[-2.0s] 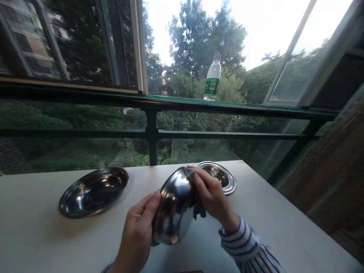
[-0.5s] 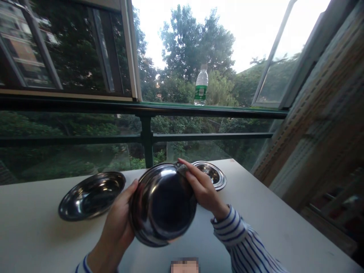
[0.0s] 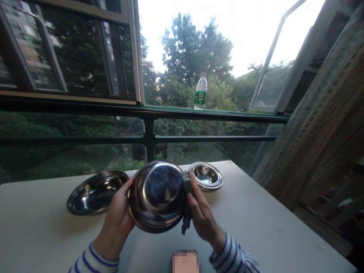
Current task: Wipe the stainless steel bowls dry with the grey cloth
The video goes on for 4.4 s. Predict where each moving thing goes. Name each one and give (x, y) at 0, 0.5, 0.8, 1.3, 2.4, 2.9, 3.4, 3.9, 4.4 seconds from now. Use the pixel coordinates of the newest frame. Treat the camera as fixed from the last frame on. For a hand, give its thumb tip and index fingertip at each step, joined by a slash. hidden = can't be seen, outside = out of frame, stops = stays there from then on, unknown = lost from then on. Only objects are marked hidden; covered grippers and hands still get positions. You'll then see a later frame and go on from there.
stainless steel bowl: (158, 196) (156, 197) (156, 201) (161, 206) (158, 215) (158, 218) (155, 222) (156, 222) (154, 230)
grey cloth: (187, 200) (184, 211) (173, 209) (178, 222) (165, 212) (197, 215) (196, 211) (187, 215) (164, 216)
left hand: (139, 180)/(145, 175) (135, 187)/(141, 178) (134, 191)/(141, 182) (135, 195)/(143, 188) (148, 198)/(153, 201) (140, 204)/(146, 201) (136, 210)/(144, 205) (139, 208)/(143, 206) (137, 208)/(141, 210)
right hand: (191, 188)/(191, 167) (187, 215)/(185, 195) (179, 234)/(163, 226) (159, 260)/(145, 255) (172, 215)/(158, 198) (195, 192)/(190, 183) (196, 188)/(191, 181) (185, 209)/(179, 194) (175, 218)/(160, 210)

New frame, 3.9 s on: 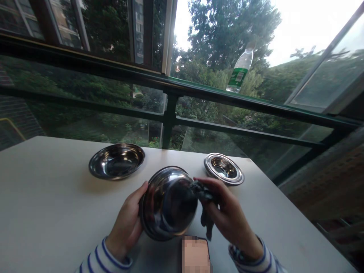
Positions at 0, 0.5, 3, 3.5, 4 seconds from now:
stainless steel bowl: (169, 203) (166, 210) stops
grey cloth: (206, 206) (181, 200) (192, 193) (180, 185) hidden
left hand: (153, 185)/(158, 184) (151, 185)/(154, 188) (146, 187)/(149, 193) stops
right hand: (203, 199)/(199, 182) (192, 205)/(177, 194) (162, 212)/(153, 206) (169, 200)/(159, 193) (175, 192)/(164, 184)

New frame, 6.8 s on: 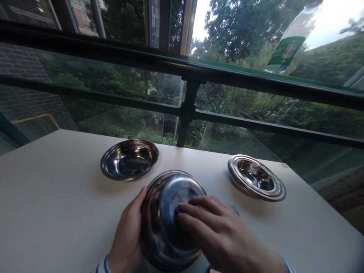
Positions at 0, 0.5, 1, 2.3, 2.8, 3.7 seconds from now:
grey cloth: (226, 210) (225, 216) (228, 217) (230, 216) (183, 196) (219, 216)
right hand: (193, 221)/(180, 211) (186, 232)/(174, 218) (186, 234)/(175, 223) (190, 226)/(177, 216) (191, 214)/(181, 198) (177, 250)/(161, 236)

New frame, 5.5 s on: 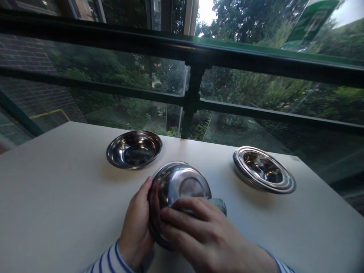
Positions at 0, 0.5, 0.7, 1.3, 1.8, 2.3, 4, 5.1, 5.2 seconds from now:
stainless steel bowl: (179, 205) (181, 204) (183, 203) (186, 205) (181, 203) (182, 205) (185, 196) (179, 198) (178, 199)
grey cloth: (216, 206) (224, 194) (223, 196) (223, 204) (227, 200) (230, 195) (215, 204) (237, 176) (238, 181)
left hand: (159, 180)/(164, 179) (158, 177)/(163, 177) (160, 179)/(165, 179) (162, 179)/(168, 184) (159, 177)/(164, 178) (159, 177)/(164, 179) (159, 178)/(163, 187) (152, 173)/(158, 168) (153, 173)/(159, 168)
right hand: (174, 231)/(163, 219) (179, 219)/(165, 204) (181, 221)/(167, 204) (184, 218)/(169, 204) (190, 194)/(178, 179) (190, 198)/(176, 183) (169, 237)/(159, 230) (223, 164)/(220, 148) (223, 164)/(221, 148)

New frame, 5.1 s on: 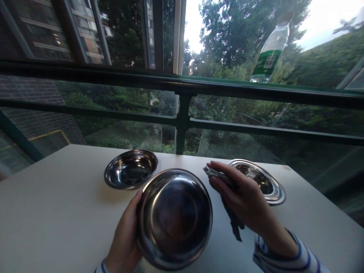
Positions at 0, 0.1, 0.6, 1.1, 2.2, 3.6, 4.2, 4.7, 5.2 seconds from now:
stainless steel bowl: (175, 218) (174, 219) (171, 216) (171, 215) (160, 210) (161, 213) (168, 216) stops
grey cloth: (225, 191) (227, 196) (217, 215) (201, 220) (207, 214) (173, 216) (167, 217) (170, 219) (171, 222)
left hand: (148, 193)/(154, 187) (149, 193)/(155, 187) (148, 194)/(156, 191) (145, 193)/(152, 190) (139, 191)/(146, 188) (138, 193)/(145, 190) (143, 193)/(150, 190) (143, 194)/(151, 191) (143, 196)/(151, 193)
right hand: (212, 180)/(209, 165) (213, 181)/(210, 165) (176, 240)/(165, 224) (161, 259)/(149, 249) (174, 236)/(161, 228) (178, 233)/(165, 225) (175, 234)/(161, 222) (175, 237)/(162, 227) (176, 239)/(163, 229)

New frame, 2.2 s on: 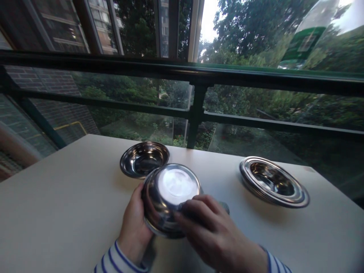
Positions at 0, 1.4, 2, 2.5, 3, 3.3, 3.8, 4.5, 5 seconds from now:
stainless steel bowl: (172, 200) (173, 203) (180, 206) (178, 204) (178, 205) (178, 205) (171, 202) stops
grey cloth: (222, 209) (186, 207) (180, 207) (184, 209) (184, 212) (227, 213) (220, 206) (194, 194) (194, 197)
right hand: (188, 226)/(175, 217) (191, 223)/(178, 214) (188, 224)/(175, 211) (189, 227)/(176, 216) (190, 229)/(177, 218) (184, 233)/(172, 221) (193, 226)/(179, 215) (199, 213)/(185, 203) (203, 213)/(189, 203)

